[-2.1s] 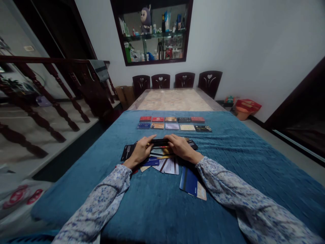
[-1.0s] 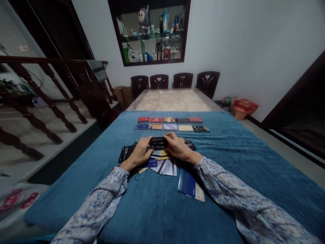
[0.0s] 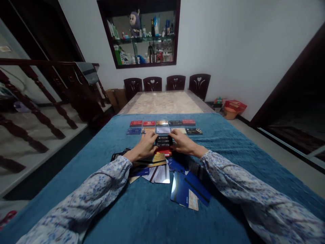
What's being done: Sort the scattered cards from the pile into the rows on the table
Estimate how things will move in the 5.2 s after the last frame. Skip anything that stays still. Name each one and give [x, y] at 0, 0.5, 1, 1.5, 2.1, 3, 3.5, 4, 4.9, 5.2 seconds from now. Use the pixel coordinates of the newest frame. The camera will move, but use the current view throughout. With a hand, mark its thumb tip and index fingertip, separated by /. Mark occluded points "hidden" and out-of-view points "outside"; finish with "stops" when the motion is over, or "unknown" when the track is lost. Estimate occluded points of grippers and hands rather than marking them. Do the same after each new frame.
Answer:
black card: [164, 141] [170, 131] [175, 124] stops
left hand: [155, 147]/[160, 137] [163, 137]/[166, 131] [168, 130]/[170, 125] [170, 126]/[171, 122] [170, 125]/[171, 123] [169, 124]/[172, 120] [165, 125]/[167, 126] [153, 135]/[157, 137] [139, 156]/[143, 155] [139, 163]/[142, 159]
right hand: [172, 146]/[167, 139] [177, 137]/[174, 131] [180, 129]/[178, 124] [181, 125]/[179, 122] [182, 125]/[178, 122] [181, 124]/[178, 119] [178, 123]/[177, 125] [172, 133]/[169, 134] [153, 164]/[151, 155] [150, 167]/[151, 158]

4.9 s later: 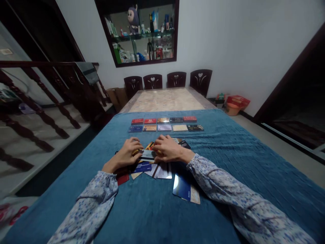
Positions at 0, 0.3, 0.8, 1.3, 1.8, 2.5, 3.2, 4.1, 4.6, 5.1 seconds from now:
silver card: [147, 155] [147, 155] [148, 155] [149, 150] [149, 147] [151, 144] [151, 142] [151, 142] [154, 141] [161, 132]
left hand: [142, 153]/[145, 152] [142, 160]/[144, 156] [144, 159]/[145, 159] [143, 150]/[145, 153] [139, 148]/[145, 147] [142, 147]/[147, 140] [142, 146]/[145, 139] [145, 148]/[147, 137] [146, 147]/[150, 137] [153, 137]/[157, 130]
right hand: [155, 160]/[153, 152] [152, 164]/[153, 155] [155, 160]/[157, 156] [155, 148]/[156, 150] [157, 145]/[154, 144] [160, 145]/[154, 140] [160, 146]/[154, 136] [161, 145]/[155, 136] [162, 146]/[159, 138] [168, 137]/[166, 130]

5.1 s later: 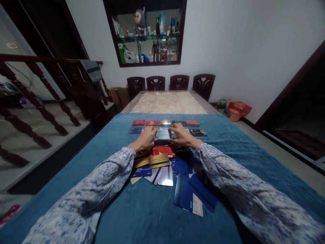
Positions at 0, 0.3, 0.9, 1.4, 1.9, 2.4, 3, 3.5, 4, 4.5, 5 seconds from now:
silver card: [162, 135] [165, 131] stops
left hand: [154, 140]/[159, 133] [158, 135]/[161, 131] [160, 134]/[161, 131] [160, 135]/[161, 132] [160, 135]/[162, 131] [159, 134]/[162, 129] [154, 141]/[157, 139] [150, 153]/[153, 155] [154, 167]/[154, 163] [155, 169]/[153, 164] [154, 165]/[154, 164]
right hand: [170, 140]/[168, 133] [171, 136]/[170, 130] [172, 135]/[171, 131] [173, 135]/[172, 132] [173, 136]/[172, 132] [174, 134]/[172, 129] [173, 135]/[172, 137] [170, 147]/[168, 146] [167, 165]/[165, 158] [168, 167]/[164, 160] [170, 163]/[164, 159]

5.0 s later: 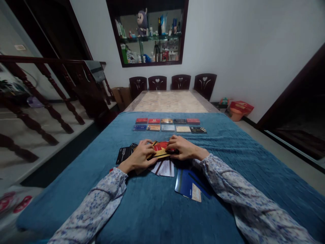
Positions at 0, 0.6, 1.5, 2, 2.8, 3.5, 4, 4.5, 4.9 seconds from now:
gold card: [161, 154] [161, 146] [159, 145] [159, 144] [159, 143] [160, 140] [162, 133] [165, 124] [166, 122]
left hand: [156, 159]/[156, 158] [154, 148]/[155, 151] [151, 149]/[156, 142] [151, 147]/[155, 140] [152, 149]/[156, 138] [152, 146]/[157, 137] [155, 137]/[160, 129] [158, 129]/[161, 124] [160, 126]/[162, 121]
right hand: [171, 157]/[166, 154] [168, 148]/[168, 150] [168, 146]/[163, 141] [168, 148]/[162, 139] [166, 147]/[164, 137] [167, 146]/[166, 138] [169, 138]/[167, 130] [171, 130]/[170, 124] [171, 126]/[171, 122]

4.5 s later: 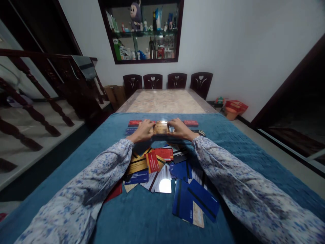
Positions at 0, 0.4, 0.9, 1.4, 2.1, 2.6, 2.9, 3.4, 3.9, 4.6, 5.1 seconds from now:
left hand: [153, 134]/[156, 127] [155, 129]/[157, 124] [157, 126]/[158, 123] [157, 126]/[159, 124] [157, 127]/[158, 125] [156, 126]/[159, 125] [156, 127]/[159, 125] [154, 125]/[157, 122] [143, 138]/[145, 135] [131, 161]/[135, 157] [133, 172]/[135, 164]
right hand: [167, 134]/[166, 127] [167, 129]/[168, 124] [168, 127]/[168, 123] [168, 127]/[168, 123] [168, 127]/[167, 123] [169, 127]/[167, 125] [168, 127]/[166, 124] [168, 125]/[166, 121] [165, 131]/[164, 132] [147, 159]/[144, 153] [144, 170]/[141, 161]

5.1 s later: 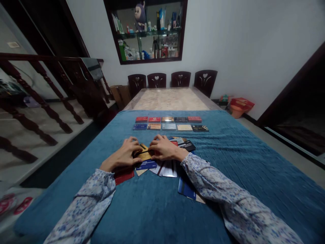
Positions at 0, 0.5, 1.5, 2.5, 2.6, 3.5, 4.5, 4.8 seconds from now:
gold card: [144, 155] [144, 156] [147, 146] [149, 141] [149, 141] [150, 142] [151, 140] [151, 139]
left hand: [142, 161]/[143, 154] [144, 160]/[144, 157] [139, 146]/[142, 148] [143, 143]/[146, 142] [144, 144]/[146, 143] [142, 145]/[147, 139] [145, 144]/[148, 137] [145, 145]/[148, 135]
right hand: [152, 159]/[149, 152] [151, 158]/[151, 155] [155, 145]/[154, 146] [155, 145]/[155, 143] [154, 145]/[155, 144] [157, 139]/[155, 140] [161, 142]/[156, 135] [161, 141]/[157, 134]

